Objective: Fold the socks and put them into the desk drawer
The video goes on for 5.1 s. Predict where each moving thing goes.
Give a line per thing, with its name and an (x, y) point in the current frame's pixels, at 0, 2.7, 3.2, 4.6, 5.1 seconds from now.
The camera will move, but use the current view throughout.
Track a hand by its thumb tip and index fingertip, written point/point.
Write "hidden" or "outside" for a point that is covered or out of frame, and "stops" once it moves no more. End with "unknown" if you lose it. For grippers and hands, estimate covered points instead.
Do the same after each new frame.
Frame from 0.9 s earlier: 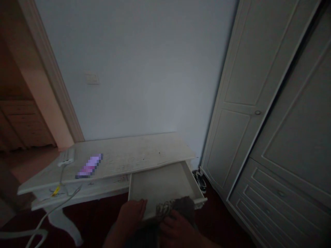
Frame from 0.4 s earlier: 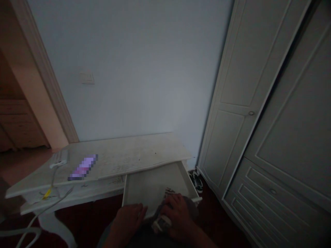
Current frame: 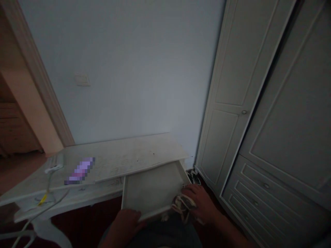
grey patterned cloth: (185, 206) (203, 205) (173, 206) (188, 197) (209, 182)
left hand: (143, 222)/(139, 222) (143, 223)/(137, 224) (145, 221)/(142, 220) (170, 215)/(167, 197) (178, 180)/(181, 176)
right hand: (186, 209)/(180, 194) (197, 203)/(197, 199) (176, 211)/(173, 204) (194, 185)/(191, 172) (220, 177)/(227, 167)

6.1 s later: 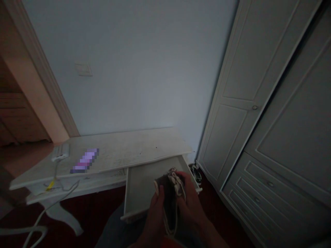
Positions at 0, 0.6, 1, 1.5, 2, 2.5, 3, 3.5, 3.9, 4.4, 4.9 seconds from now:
grey patterned cloth: (170, 194) (162, 195) (110, 176) (131, 185) (130, 185) (129, 182) (128, 192) (127, 190) (126, 188) (118, 201) (156, 205)
left hand: (164, 186)/(171, 184) (158, 193)/(164, 191) (114, 191)/(112, 177) (133, 182)/(125, 176) (126, 189)/(126, 187) (134, 177)/(129, 178) (125, 194)/(125, 193) unknown
right hand: (175, 191)/(175, 173) (157, 221)/(157, 183) (174, 191)/(173, 176) (171, 192)/(169, 181) (166, 194)/(163, 189) (166, 195)/(164, 192) (166, 195)/(164, 193) stops

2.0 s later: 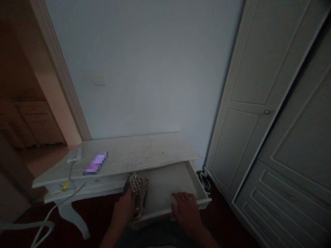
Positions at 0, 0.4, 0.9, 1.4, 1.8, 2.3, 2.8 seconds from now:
grey patterned cloth: (137, 190) (136, 187) (135, 197) (134, 194) (133, 193) (126, 206) (163, 213)
left hand: (134, 194)/(133, 191) (141, 182)/(136, 183) (132, 199)/(133, 198) unknown
right hand: (174, 202)/(170, 196) (173, 202)/(171, 199) (173, 203)/(171, 201) stops

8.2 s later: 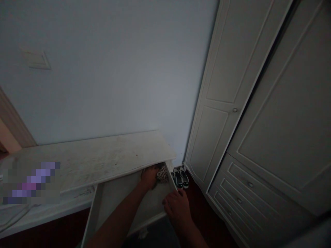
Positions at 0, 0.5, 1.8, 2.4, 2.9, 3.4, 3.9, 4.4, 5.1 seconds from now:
grey patterned cloth: (159, 174) (138, 206) (123, 188) (127, 188) (131, 201) (132, 201) (130, 194) (148, 191) (156, 195)
left hand: (155, 177)/(161, 172) (131, 211)/(140, 205) (121, 185)/(128, 176) (121, 191)/(127, 183) (131, 208)/(133, 192) (123, 212)/(133, 184) (124, 214)/(132, 181) (145, 191)/(151, 182) (154, 202)/(159, 196)

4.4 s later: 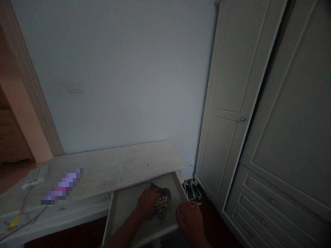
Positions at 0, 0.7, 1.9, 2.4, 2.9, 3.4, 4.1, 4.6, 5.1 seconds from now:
grey patterned cloth: (159, 202) (167, 207) hidden (140, 225) (124, 221) (107, 218) (113, 223) (115, 211) outside
left hand: (156, 202)/(162, 193) (166, 215)/(170, 208) unknown

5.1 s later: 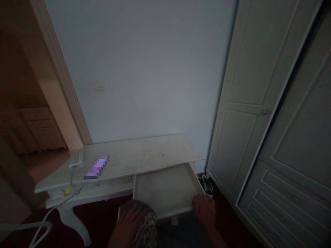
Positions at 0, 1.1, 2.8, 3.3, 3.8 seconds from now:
grey patterned cloth: (142, 222) (163, 218) hidden (155, 206) (158, 203)
left hand: (139, 238)/(145, 212) (160, 228)/(168, 207) unknown
right hand: (196, 199)/(193, 203) (195, 200)/(193, 202) (177, 193)/(173, 180) (168, 174)/(160, 179) (169, 179)/(161, 182)

